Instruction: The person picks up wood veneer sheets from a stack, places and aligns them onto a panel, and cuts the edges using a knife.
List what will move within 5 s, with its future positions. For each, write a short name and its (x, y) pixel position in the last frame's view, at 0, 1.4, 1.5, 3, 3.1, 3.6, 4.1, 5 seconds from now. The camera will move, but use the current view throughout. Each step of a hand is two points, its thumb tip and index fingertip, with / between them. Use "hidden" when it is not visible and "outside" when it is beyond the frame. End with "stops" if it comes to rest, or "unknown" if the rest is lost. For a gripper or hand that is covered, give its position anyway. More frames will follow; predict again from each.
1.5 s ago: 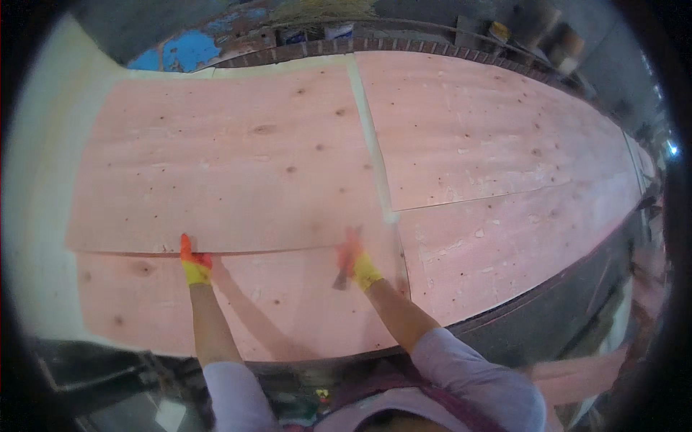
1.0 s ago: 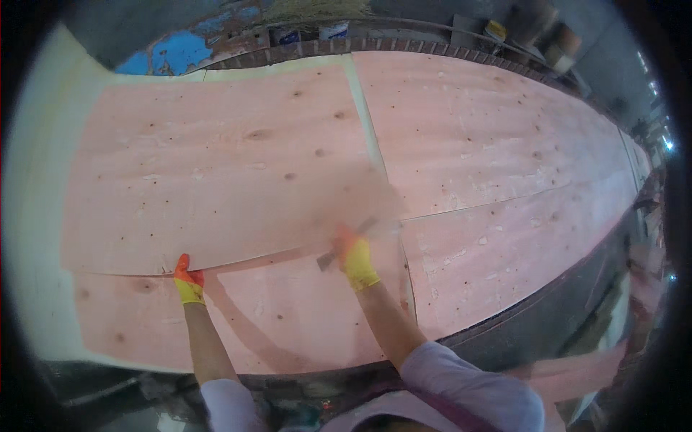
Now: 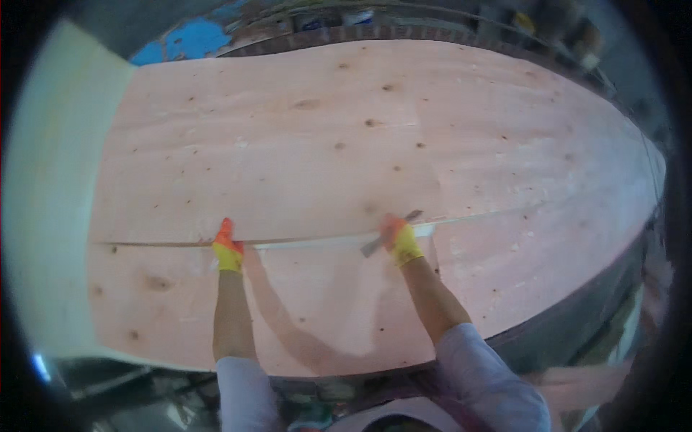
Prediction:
small metal knife: (391, 233) (389, 228) (385, 229) (405, 204) (418, 209) (422, 301) (425, 306) (387, 234)
wide pink veneer sheet: (265, 149) (281, 156) (276, 154) (276, 166) stops
left hand: (230, 222)/(229, 217) (214, 230)/(217, 230) (210, 231)/(213, 232) (204, 313)/(179, 320) (198, 341)/(172, 351) (175, 338)/(148, 348) (224, 272)/(208, 272) (239, 226)/(248, 232)
right hand: (391, 219)/(395, 221) (375, 223)/(382, 229) (372, 222)/(381, 230) (402, 206)/(394, 189) (401, 210)/(395, 198) (407, 296)/(401, 285) (411, 298)/(407, 290) (398, 241)/(387, 216)

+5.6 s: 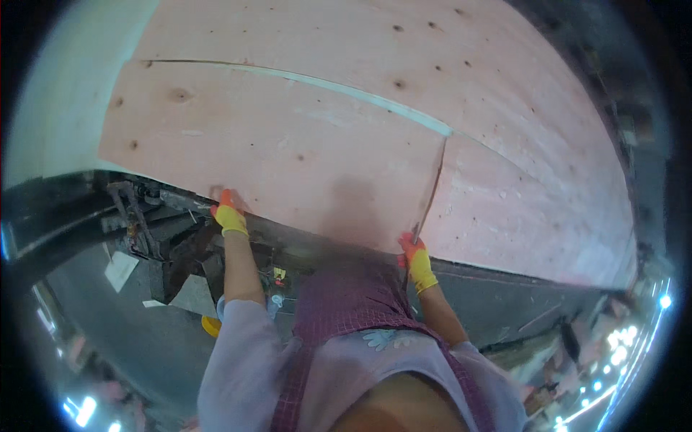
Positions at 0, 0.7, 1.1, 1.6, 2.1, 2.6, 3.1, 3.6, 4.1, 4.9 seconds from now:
small metal knife: (411, 248) (432, 242) (444, 229) (433, 224) (431, 225) (412, 204) (418, 206) (425, 217) (437, 217) (420, 231)
narrower pink veneer sheet: (276, 146) (284, 153) (307, 144) (290, 143) (309, 131) stops
left hand: (228, 192)/(215, 196) (200, 190)/(206, 182) (240, 182)/(244, 178) (241, 185)/(243, 184) (257, 184)/(252, 183) (219, 197)/(226, 194) (281, 180)/(283, 185) (261, 191)/(235, 183) (279, 178)/(257, 169) (287, 181)/(263, 168)
right hand: (404, 239)/(401, 235) (415, 249)/(420, 236) (435, 229)/(436, 222) (425, 227)/(427, 223) (425, 221)/(427, 223) (401, 220)/(408, 214) (413, 216)/(417, 212) (420, 221)/(427, 219) (431, 221)/(436, 219) (438, 203)/(434, 213)

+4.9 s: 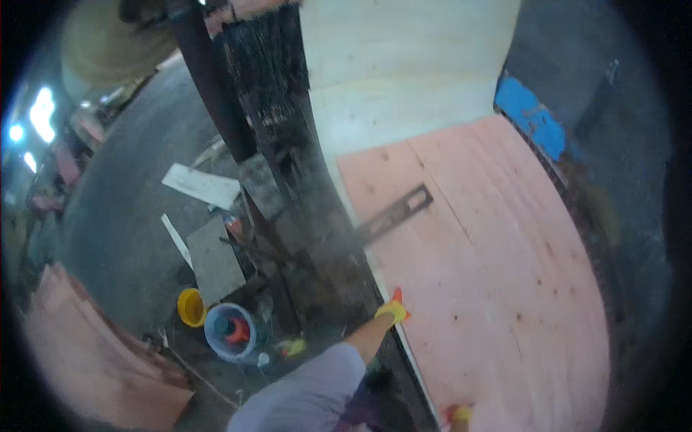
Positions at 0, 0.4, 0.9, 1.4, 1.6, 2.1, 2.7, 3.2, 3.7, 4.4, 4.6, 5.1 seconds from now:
small metal knife: (441, 409) (434, 408) (405, 417) (411, 403) hidden hidden hidden (343, 399) (324, 413) outside outside hidden
left hand: (406, 311)/(398, 289) (400, 308)/(397, 290) (377, 367)/(387, 350) (321, 319)/(314, 303) (291, 318)/(279, 305) (300, 272)/(283, 258) (306, 241)/(295, 226) (346, 244)/(347, 225) (407, 291)/(419, 284) outside outside unknown
right hand: (461, 401)/(452, 407) (428, 404)/(432, 403) (406, 408)/(408, 407) (407, 400)/(411, 398) (402, 394)/(405, 393) (406, 345)/(409, 345) (408, 342)/(411, 342) (340, 393)/(339, 393) (323, 407)/(321, 408) outside outside unknown

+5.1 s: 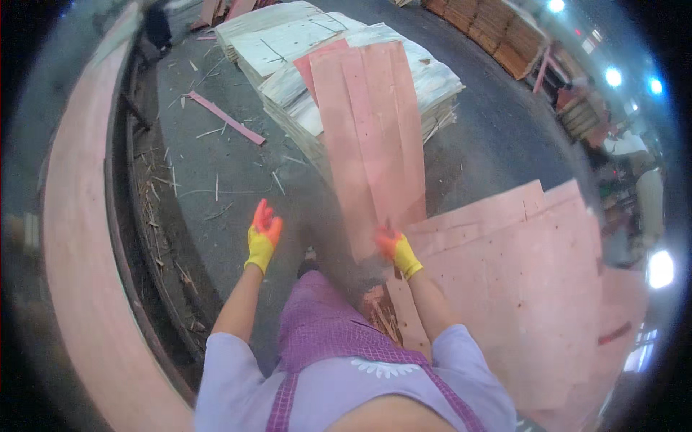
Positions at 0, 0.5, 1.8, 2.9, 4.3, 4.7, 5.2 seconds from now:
small metal knife: (389, 238) (333, 57) (261, 202) (177, 418) hidden hidden (183, 370)
thin pink veneer strip: hidden (329, 121) (160, 363) outside (233, 413) (225, 400) (236, 416)
left hand: (276, 221)/(263, 203) (320, 72)/(310, 59) (107, 388)/(102, 395) outside outside outside outside
right hand: (378, 238)/(378, 230) (330, 64)/(330, 62) (254, 210)/(244, 200) (186, 425)/(182, 424) (186, 380)/(191, 383) (184, 375)/(188, 376) (177, 373)/(180, 374)

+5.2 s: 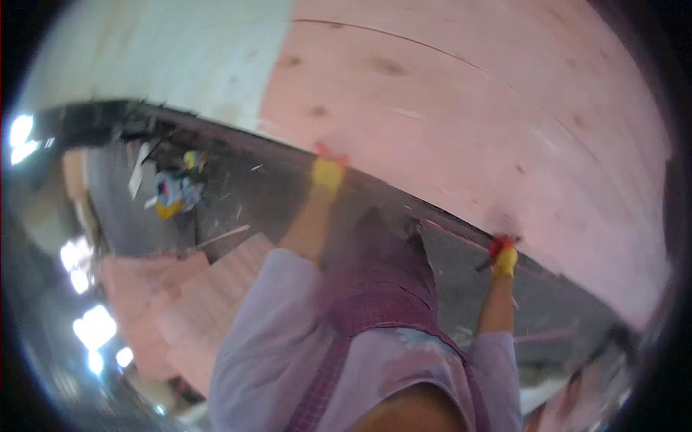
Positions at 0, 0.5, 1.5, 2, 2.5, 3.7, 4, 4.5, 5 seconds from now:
small metal knife: (497, 254) (476, 231) (421, 181) hidden hidden (304, 294) (315, 292) (294, 289) (311, 276)
thin pink veneer strip: (416, 189) (394, 179) (374, 165) (374, 165) hidden hidden hidden hidden hidden
wide pink veneer sheet: (260, 358) (260, 358) (260, 358) (260, 358) (260, 358) (259, 368) (250, 372) (244, 377) (230, 353)
left hand: (335, 157)/(324, 156) (351, 164)/(332, 146) (297, 149)/(285, 136) (279, 276)/(267, 273) (323, 307)/(309, 306) (292, 402)/(297, 404) (298, 404)/(298, 404) (292, 400)/(299, 396) (286, 376)/(294, 381)
right hand: (504, 234)/(500, 238) (516, 230)/(521, 223) (425, 185)/(427, 168) unknown

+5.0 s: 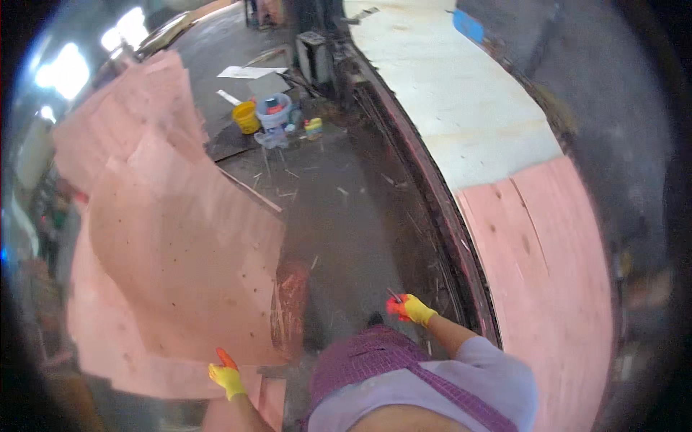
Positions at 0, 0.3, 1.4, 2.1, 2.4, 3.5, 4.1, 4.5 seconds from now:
small metal knife: (397, 298) (360, 302) (349, 195) (481, 14) (469, 67) (400, 108) (386, 106) (396, 117)
wide pink veneer sheet: (178, 259) (206, 288) (336, 71) (468, 2) (510, 51) (446, 70) stops
left hand: (220, 351)/(214, 363) (233, 375)/(226, 373) (223, 80)/(216, 69) (549, 11)/outside (521, 77)/(530, 60) (370, 68)/(368, 73) (367, 69)/(366, 74) (371, 58)/(372, 60)
right hand: (389, 309)/(390, 307) (352, 309)/(348, 306) (351, 195)/(346, 182) (450, 7)/(454, 5) (452, 61)/(454, 62) (402, 103)/(398, 106) (390, 105)/(389, 107) (406, 116)/(402, 118)

